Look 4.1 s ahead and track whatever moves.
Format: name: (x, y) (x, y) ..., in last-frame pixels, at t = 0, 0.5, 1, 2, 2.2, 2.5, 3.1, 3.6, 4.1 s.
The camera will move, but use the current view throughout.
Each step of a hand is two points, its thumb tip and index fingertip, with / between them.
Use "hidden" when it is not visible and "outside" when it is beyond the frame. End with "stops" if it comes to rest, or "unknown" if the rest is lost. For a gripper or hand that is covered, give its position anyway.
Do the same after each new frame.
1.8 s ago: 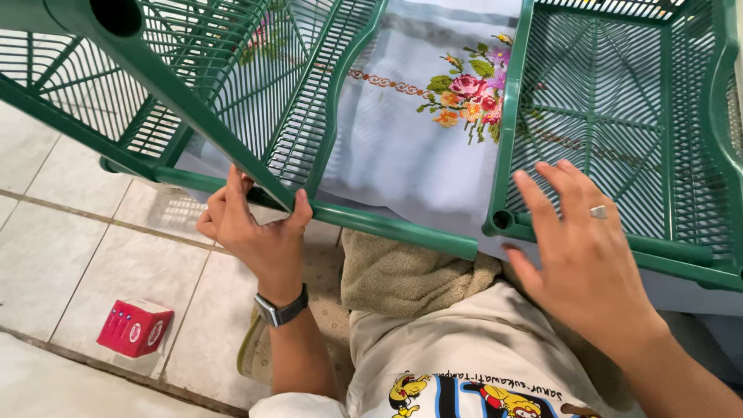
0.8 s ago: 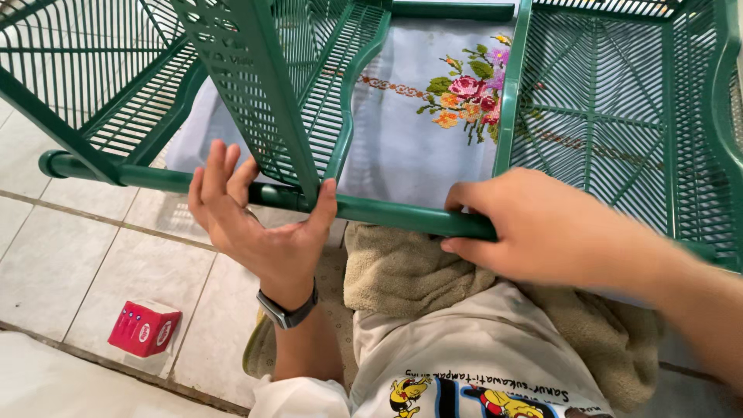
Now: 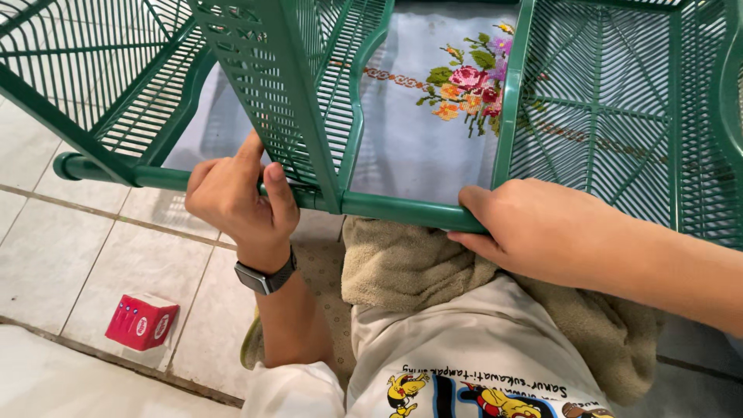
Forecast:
green plastic tiered rack: (215, 79) (209, 74) (212, 72) (213, 67) (215, 70) (215, 72) (205, 76) (196, 76) (215, 73)
green plastic tube: (424, 214) (421, 210) (427, 200) (426, 225) (425, 220) (426, 221) (416, 228) (454, 261) (567, 188)
left hand: (272, 157)/(263, 119) (265, 158)/(239, 107) (345, 161)/(213, 97) (339, 164)/(217, 100) (340, 168)/(218, 103) (344, 164)/(221, 102) (333, 167)/(218, 106) (320, 170)/(206, 113) (367, 176)/(278, 129)
right hand: (450, 240)/(482, 217) (477, 216)/(497, 209) (492, 206)/(499, 203) (445, 251)/(464, 245) (459, 244)/(485, 226) (497, 227)/(500, 227) (484, 254)/(458, 205) (487, 288)/(496, 269) (602, 214)/(597, 186)

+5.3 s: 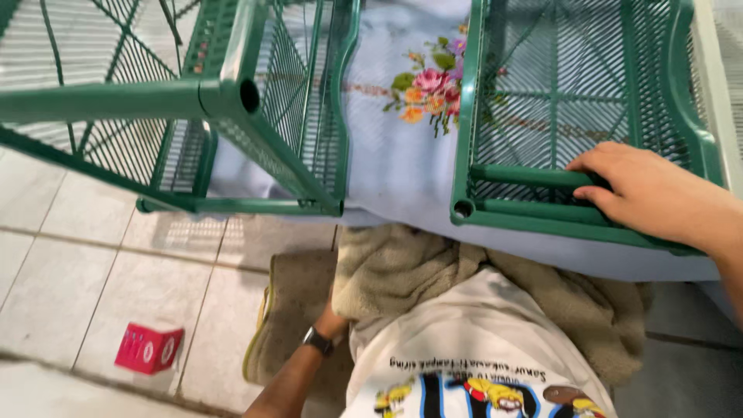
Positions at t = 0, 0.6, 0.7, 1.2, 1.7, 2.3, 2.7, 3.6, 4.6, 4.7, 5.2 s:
green plastic tiered rack: (186, 99) (186, 99) (186, 99) (186, 99) (186, 99) (186, 99) (186, 99) (186, 99) (196, 96) (181, 81) (185, 84)
left hand: (359, 284)/(358, 264) (366, 294)/(370, 275) (367, 290)/(372, 273) (366, 283)/(372, 273) (361, 281)/(372, 274) (359, 288)/(362, 272) (350, 271)/(348, 262) (282, 232)/(272, 218) (268, 153)/(192, 80) (238, 141)/(164, 69) (311, 130)/(237, 66)
right hand: (571, 192)/(572, 172) (567, 191)/(570, 173) (567, 192)/(570, 172) (567, 193)/(569, 174) (569, 193)/(571, 172) (569, 192)/(572, 169) (567, 194)/(571, 170) (584, 193)/(583, 145) (435, 237)/(417, 180) (435, 237)/(417, 182) (437, 227)/(422, 183)

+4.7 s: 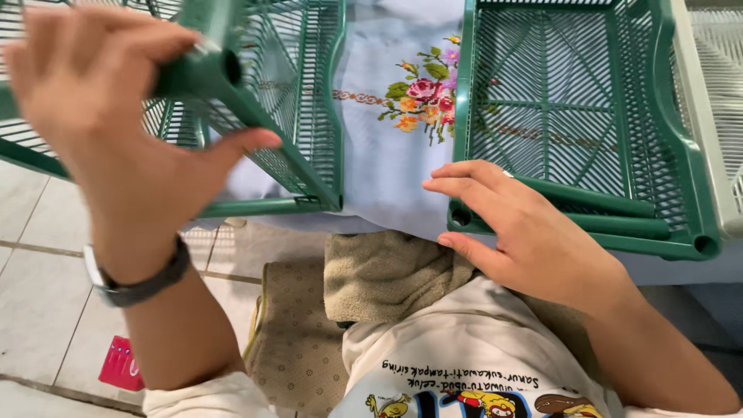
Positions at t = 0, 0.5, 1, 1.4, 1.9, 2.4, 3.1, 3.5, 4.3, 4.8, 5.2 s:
green plastic tiered rack: (186, 81) (191, 85) (183, 100) (204, 105) (218, 101) (229, 96) (224, 92) (218, 95) (228, 95) stops
left hand: (251, 144)/(179, 71) (326, 134)/(254, 69) (343, 203)/(316, 189) (375, 210)/(360, 193) (377, 217)/(362, 204) (379, 214)/(378, 205) (359, 221)/(363, 209) (325, 258)/(319, 248) (361, 278)/(364, 257) (366, 279)/(373, 258) (370, 282)/(377, 261)
right hand: (444, 242)/(428, 187) (446, 231)/(432, 188) (415, 269)/(399, 208) (398, 281)/(386, 200) (387, 291)/(380, 212) (378, 294)/(384, 215) (365, 249)/(361, 189) stops

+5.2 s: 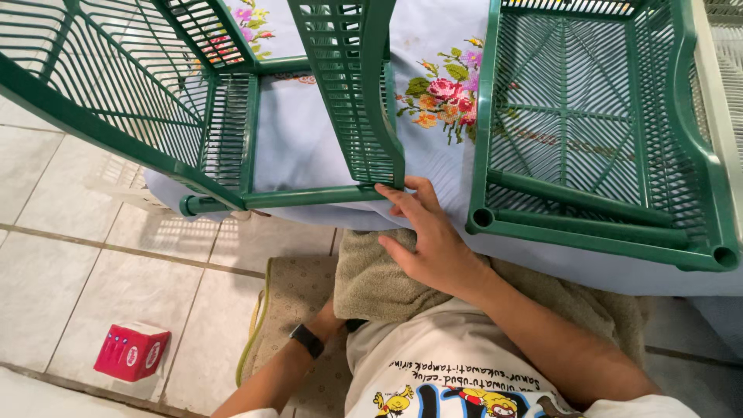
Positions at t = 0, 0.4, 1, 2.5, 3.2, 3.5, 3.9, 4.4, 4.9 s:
green plastic tiered rack: (250, 86) (248, 86) (240, 83) (230, 45) (212, 23) (208, 63) (209, 62) (210, 95) (212, 100)
green plastic tube: hidden hidden hidden hidden hidden (590, 96) (575, 135) (576, 209) (510, 196)
left hand: (375, 279)/(382, 259) (377, 283)/(385, 264) (287, 225)/(282, 218) (397, 68)/(299, 8) (374, 59)/(304, 25) (387, 102)/(380, 83) (385, 123)/(373, 104) (317, 256)/(285, 259) (342, 217)/(316, 195)
right hand: (383, 241)/(378, 185) (384, 242)/(378, 186) (402, 256)/(398, 179) outside (378, 203)/(387, 73) (495, 168)/(467, 143) (473, 159)/(454, 104) (454, 228)/(467, 178) (430, 222)/(432, 181)

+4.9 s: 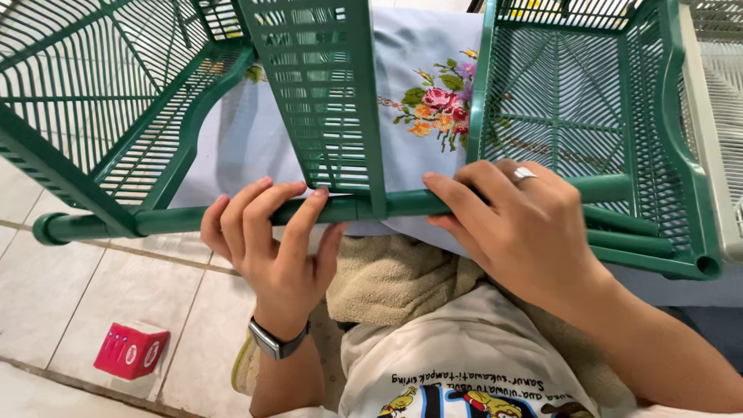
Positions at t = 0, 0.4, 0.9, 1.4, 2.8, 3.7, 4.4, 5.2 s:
green plastic tube: (509, 195) (481, 197) (482, 201) (479, 191) (520, 176) (521, 199) (528, 191) (518, 216)
left hand: (347, 214)/(322, 192) (339, 211)/(316, 195) (342, 212)/(307, 196) (340, 207)/(300, 190) (353, 209)/(291, 206) (357, 222)/(301, 210) (358, 220)/(297, 213) (364, 233)/(306, 221)
right hand: (432, 219)/(434, 179) (420, 220)/(427, 186) (419, 227)/(444, 203) (437, 234)/(471, 216) (486, 187)/(511, 174) (496, 220)/(511, 208) (508, 176)/(535, 186) (478, 255)/(515, 245)

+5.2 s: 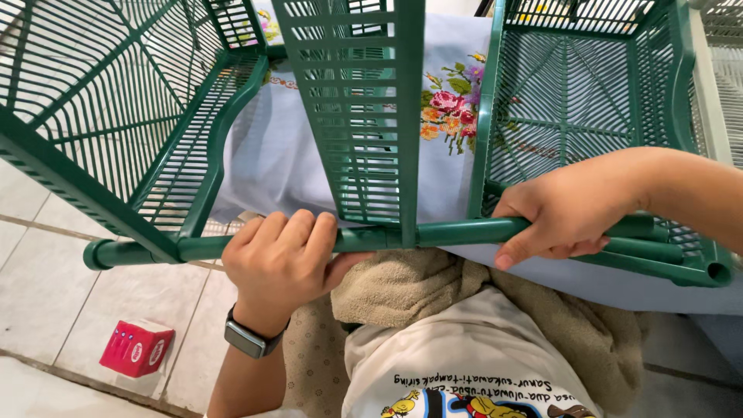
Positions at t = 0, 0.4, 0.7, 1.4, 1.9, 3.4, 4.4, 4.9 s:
green plastic tiered rack: (244, 114) (236, 118) (245, 122) (244, 115) (226, 117) (243, 96) stops
green plastic tube: (534, 229) (534, 216) (552, 220) (536, 225) (579, 202) (594, 207) (602, 197) (600, 193)
left hand: (377, 243)/(319, 228) (371, 233)/(315, 224) (377, 238)/(321, 217) (370, 239)/(321, 216) (354, 238)/(303, 218) (341, 222)/(320, 206) (358, 286)/(366, 280) (361, 284)/(362, 276)
right hand: (492, 267)/(530, 258) (491, 244)/(503, 209) (497, 236)/(535, 218) (482, 255)/(505, 248) (550, 217)/(598, 203) (585, 218)/(581, 187) (587, 207)/(589, 179) (587, 203)/(590, 178)

